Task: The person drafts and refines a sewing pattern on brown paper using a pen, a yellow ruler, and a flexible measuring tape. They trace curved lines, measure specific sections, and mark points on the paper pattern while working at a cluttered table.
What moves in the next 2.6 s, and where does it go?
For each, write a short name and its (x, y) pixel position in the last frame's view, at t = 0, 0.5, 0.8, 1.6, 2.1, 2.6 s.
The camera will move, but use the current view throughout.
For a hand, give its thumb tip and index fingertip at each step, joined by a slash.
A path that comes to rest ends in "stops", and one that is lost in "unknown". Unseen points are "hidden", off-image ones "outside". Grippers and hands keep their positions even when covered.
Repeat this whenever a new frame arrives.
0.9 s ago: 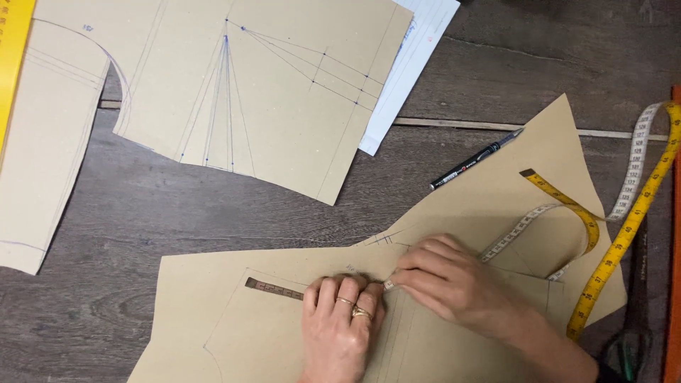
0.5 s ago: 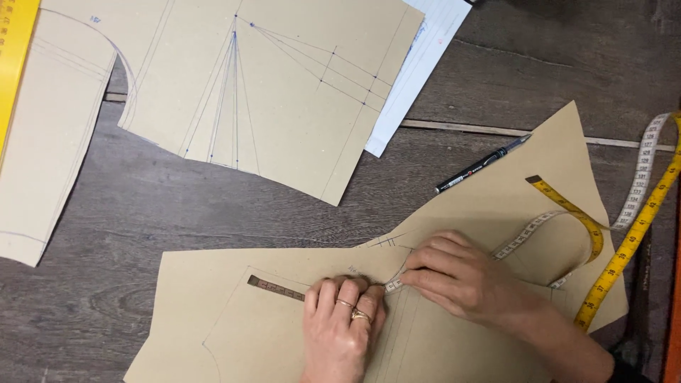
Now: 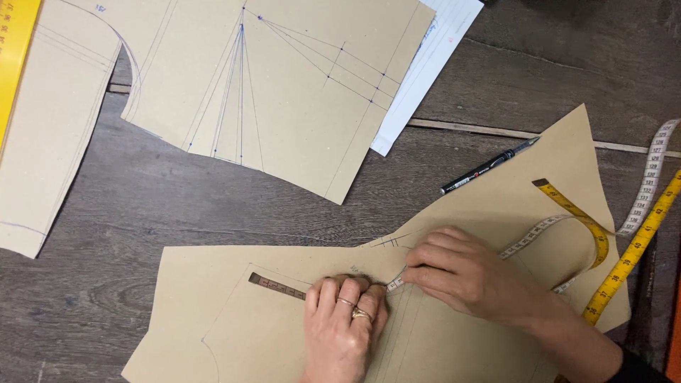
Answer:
left hand: (381, 285)/(379, 285) (385, 282)/(382, 288) (394, 277)/(391, 283) (393, 275)/(390, 282) (391, 275)/(392, 282) (401, 270)/(400, 275)
right hand: (410, 279)/(406, 276) (408, 278)/(407, 274) (409, 278)/(408, 276) (423, 262)/(416, 262) (418, 262)/(417, 264) (416, 264)/(415, 265)

